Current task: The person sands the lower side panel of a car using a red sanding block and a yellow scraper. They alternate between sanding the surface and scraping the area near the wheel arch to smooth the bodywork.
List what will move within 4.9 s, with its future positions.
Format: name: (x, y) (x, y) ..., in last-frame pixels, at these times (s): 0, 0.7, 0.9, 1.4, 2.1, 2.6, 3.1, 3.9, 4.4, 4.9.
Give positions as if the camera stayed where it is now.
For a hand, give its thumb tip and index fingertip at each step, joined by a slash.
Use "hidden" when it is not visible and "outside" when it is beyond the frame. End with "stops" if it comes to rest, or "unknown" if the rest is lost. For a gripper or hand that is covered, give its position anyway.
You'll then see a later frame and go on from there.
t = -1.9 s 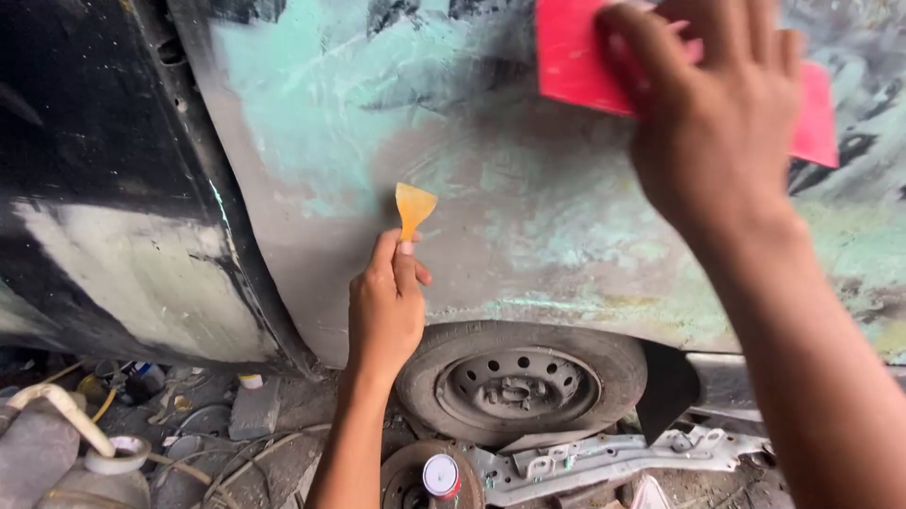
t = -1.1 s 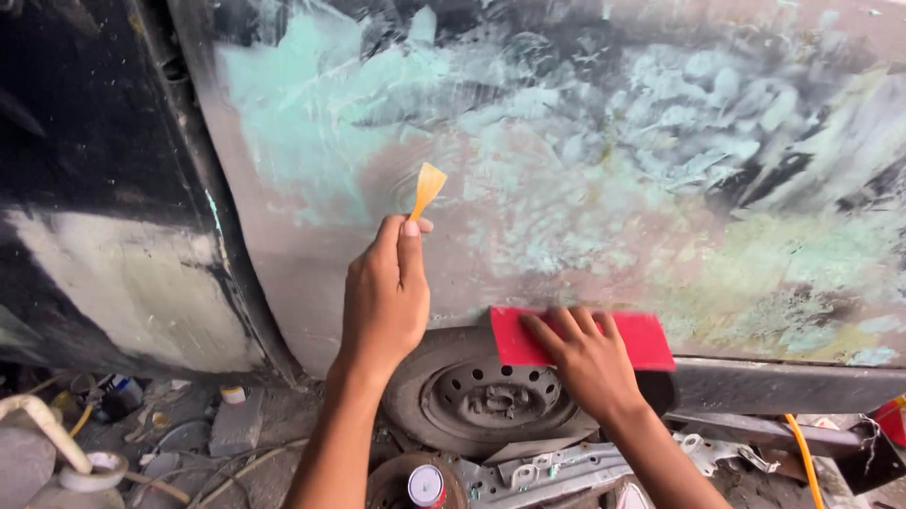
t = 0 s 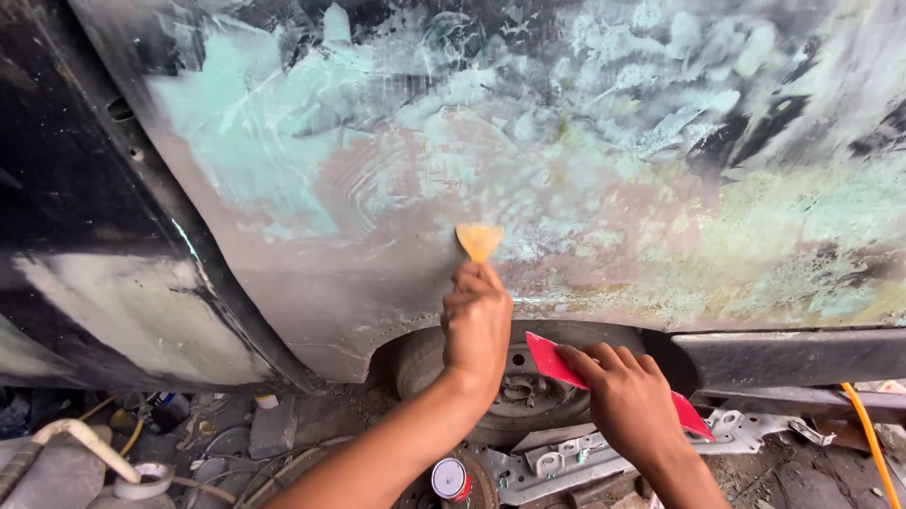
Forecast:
flat red sanding block: (616, 385) (607, 387) (601, 385) (606, 391) (621, 376) (603, 152) (549, 198) (565, 261) (541, 255) (547, 247)
small yellow scraper: (478, 243) (453, 93) (471, 144) (493, 253) (475, 350) (452, 410) (474, 415) (475, 415) (483, 409) (485, 422)
left hand: (463, 278)/(446, 281) (448, 136)/(449, 86) (464, 189)/(467, 141) (496, 289)/(491, 249) (452, 372)/(456, 343) (449, 421)/(430, 433) (472, 423)/(442, 446) (464, 428)/(445, 439) (469, 416)/(457, 423) (481, 425)/(452, 440)
right hand: (608, 390)/(562, 346) (600, 395)/(556, 349) (586, 387)/(547, 352) (582, 391)/(549, 358) (614, 374)/(564, 334) (590, 140)/(542, 118) (512, 173)/(492, 170) (536, 250)/(502, 239) (506, 245)/(490, 237) (538, 227)/(494, 217)

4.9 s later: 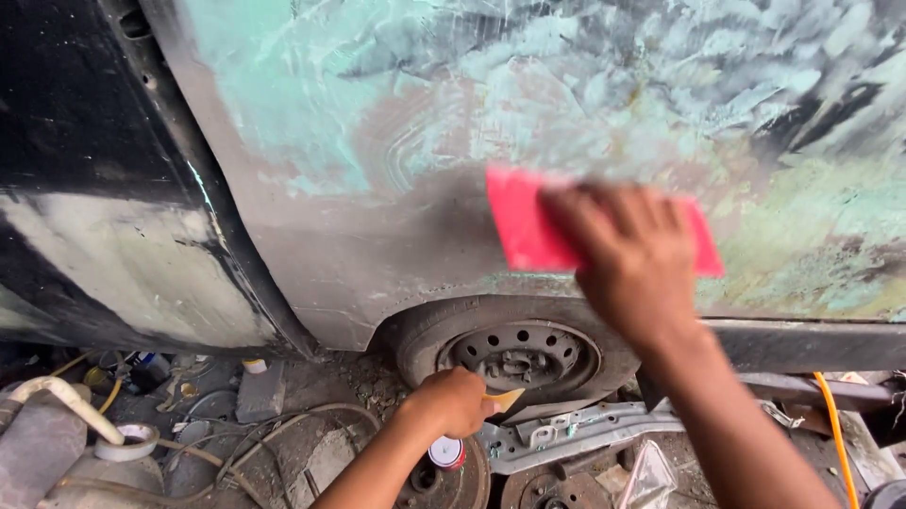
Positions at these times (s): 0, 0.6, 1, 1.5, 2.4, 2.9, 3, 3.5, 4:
flat red sanding block: (604, 226) (537, 127) (528, 198) (505, 35) (518, 192) (591, 326) (599, 345) (654, 339) (650, 329)
small yellow scraper: (503, 402) (510, 401) (519, 412) (507, 406) (520, 443) (509, 444) (511, 435) (558, 342) (564, 359)
left hand: (499, 404)/(467, 418) (503, 409)/(480, 409) (507, 425)/(482, 415) (492, 419)/(470, 418) (511, 452)/(482, 446) (504, 453)/(471, 464) (505, 443)/(485, 434) (534, 356)/(540, 379) (547, 371)/(539, 396)
right hand: (594, 205)/(549, 191) (536, 94)/(493, 82) (509, 192)/(467, 165) (488, 37)/outside (482, 204)/(438, 168) (580, 329)/(533, 293) (587, 349)/(546, 307) (649, 329)/(650, 328) (667, 315)/(657, 309)

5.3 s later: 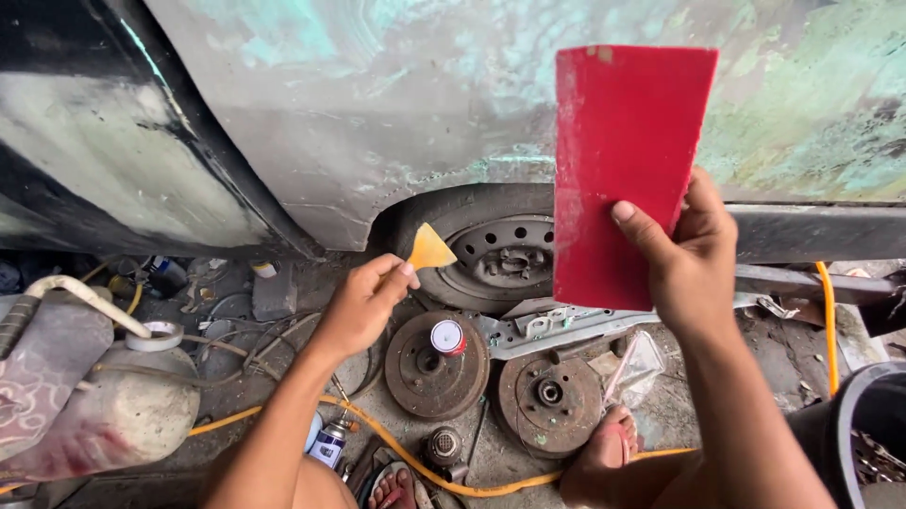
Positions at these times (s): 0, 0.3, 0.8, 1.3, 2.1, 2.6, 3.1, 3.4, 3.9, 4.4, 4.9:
flat red sanding block: (626, 177) (668, 176) (638, 181) (612, 191) (597, 181) (578, 212) (582, 204) (566, 215) (601, 210) (608, 203) (557, 226)
small yellow scraper: (428, 252) (476, 187) (522, 206) (545, 220) (501, 218) (499, 215) (486, 235) (487, 236) (497, 228) (502, 241) (490, 241)
left hand: (407, 269)/(414, 292) (456, 214)/(465, 239) (499, 228)/(508, 253) (524, 235)/(529, 262) (486, 241)/(495, 263) (482, 234)/(489, 260) (471, 250)/(475, 276) (473, 250)/(477, 276) (481, 244)/(487, 271) (486, 257)/(492, 282) (473, 255)/(481, 277)
right hand: (621, 208)/(640, 172) (675, 190)/(683, 177) (632, 200)/(657, 172) (608, 201)/(618, 184) (595, 186)/(596, 180) (585, 214)/(588, 200) (597, 208)/(608, 185) (574, 219)/(578, 203) (614, 209)/(619, 190) (620, 209)/(632, 189) (563, 229)/(563, 229)

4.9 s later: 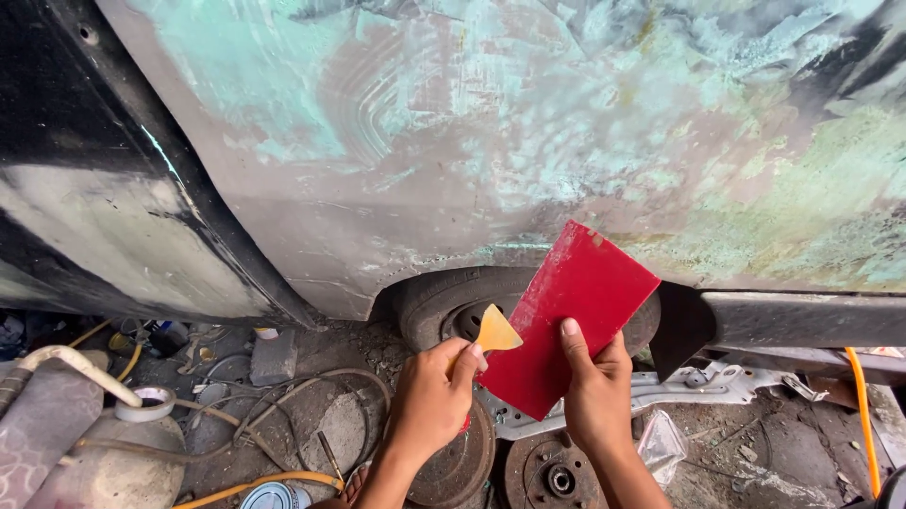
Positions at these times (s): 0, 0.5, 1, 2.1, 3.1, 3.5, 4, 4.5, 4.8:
flat red sanding block: (565, 318) (549, 337) (547, 342) (538, 380) (576, 235) (600, 146) (623, 217) (666, 58) (610, 197)
small yellow scraper: (494, 332) (481, 309) (505, 325) (504, 325) (469, 314) (465, 310) (460, 310) (477, 308) (474, 310)
left hand: (476, 348)/(485, 371) (462, 337)/(478, 354) (486, 347)/(492, 371) (480, 348)/(477, 330) (441, 336)/(448, 352) (433, 332)/(453, 353) (432, 334)/(447, 353) (445, 332)/(466, 353) (443, 334)/(463, 356)
right hand: (572, 324)/(572, 321) (554, 328)/(548, 319) (549, 335)/(544, 323) (547, 342)/(533, 333) unknown

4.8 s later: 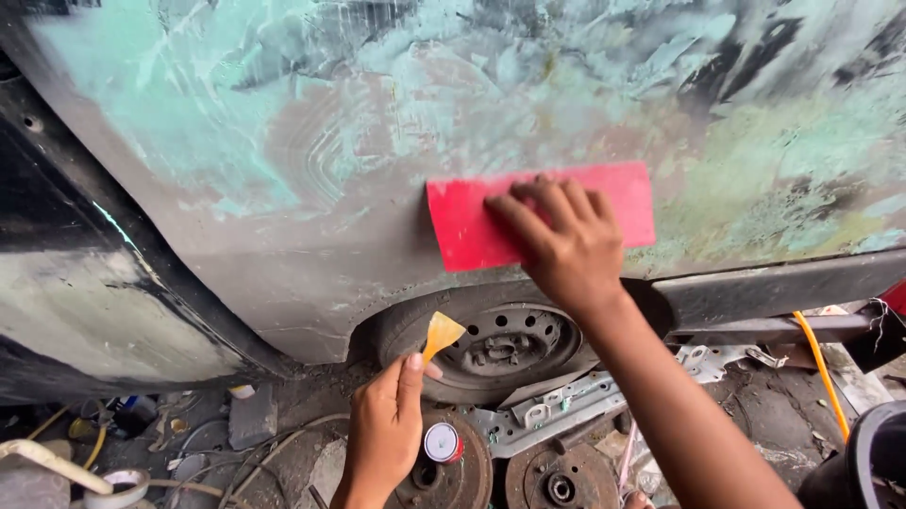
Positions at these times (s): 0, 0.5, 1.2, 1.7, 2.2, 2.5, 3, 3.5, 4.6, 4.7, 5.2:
flat red sanding block: (541, 215) (506, 318) (531, 356) (527, 356) (491, 412) (514, 389) (525, 387) (526, 390) (532, 360) (535, 362) (545, 349)
small yellow scraper: (440, 335) (422, 329) (468, 376) (476, 369) (423, 343) (459, 359) (492, 369) (467, 355) (472, 346) (475, 349) (465, 344)
left hand: (413, 363)/(436, 381) (396, 358)/(427, 380) (446, 383)/(445, 415) (462, 388)/(467, 414) (409, 366)/(425, 387) (441, 380)/(457, 382) (479, 386)/(465, 401) (464, 375)/(464, 392) (459, 386)/(463, 356) (461, 390)/(466, 358) (458, 382)/(474, 377)
right hand: (515, 201)/(493, 196) (524, 348)/(508, 313) (532, 335)/(535, 330) (524, 348)/(532, 343) (481, 385)/(486, 381) (513, 356)/(507, 351) (525, 355)/(522, 344) (521, 363)/(524, 353) (538, 341)/(547, 329) (541, 341)/(550, 327) (549, 335)/(556, 324)

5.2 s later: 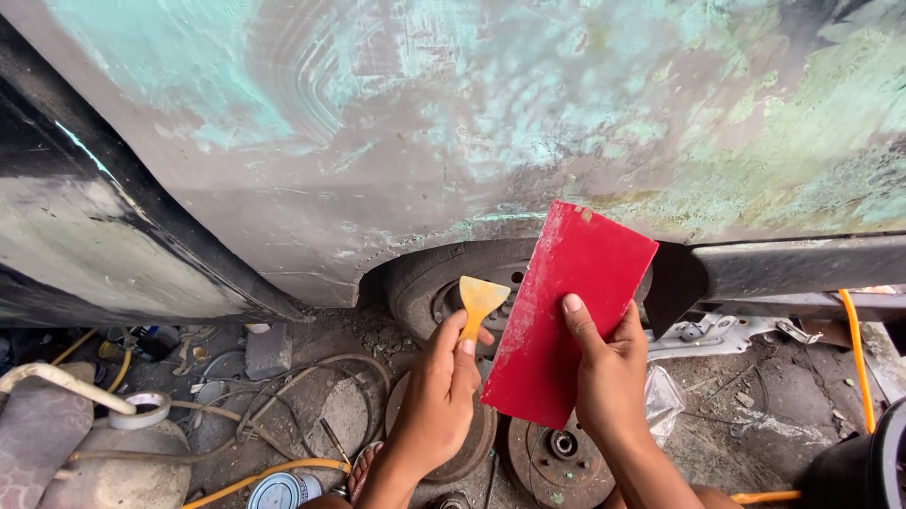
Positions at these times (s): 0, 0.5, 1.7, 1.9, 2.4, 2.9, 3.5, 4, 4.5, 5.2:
flat red sanding block: (568, 314) (568, 317) (628, 93) (668, 32) (578, 198) outside (579, 171) (604, 170) outside (501, 94)
small yellow scraper: (478, 301) (492, 308) (467, 326) (469, 324) (439, 313) (413, 313) (423, 299) (419, 296) (442, 293) (439, 306)
left hand: (468, 342)/(486, 337) (473, 348)/(487, 331) (458, 349)/(455, 329) (457, 347)/(453, 333) (429, 338)/(435, 331) (411, 337)/(406, 329) (418, 334)/(419, 334) (414, 330)/(415, 327) (430, 330)/(435, 321) (426, 342)/(431, 337)
right hand: (574, 299)/(583, 287) (571, 300)/(581, 292) (677, 116)/(643, 83) (689, 50)/outside (546, 188)/(526, 184) outside (523, 165)/(511, 159) (580, 146)/(520, 156) outside (473, 72)/(421, 60)

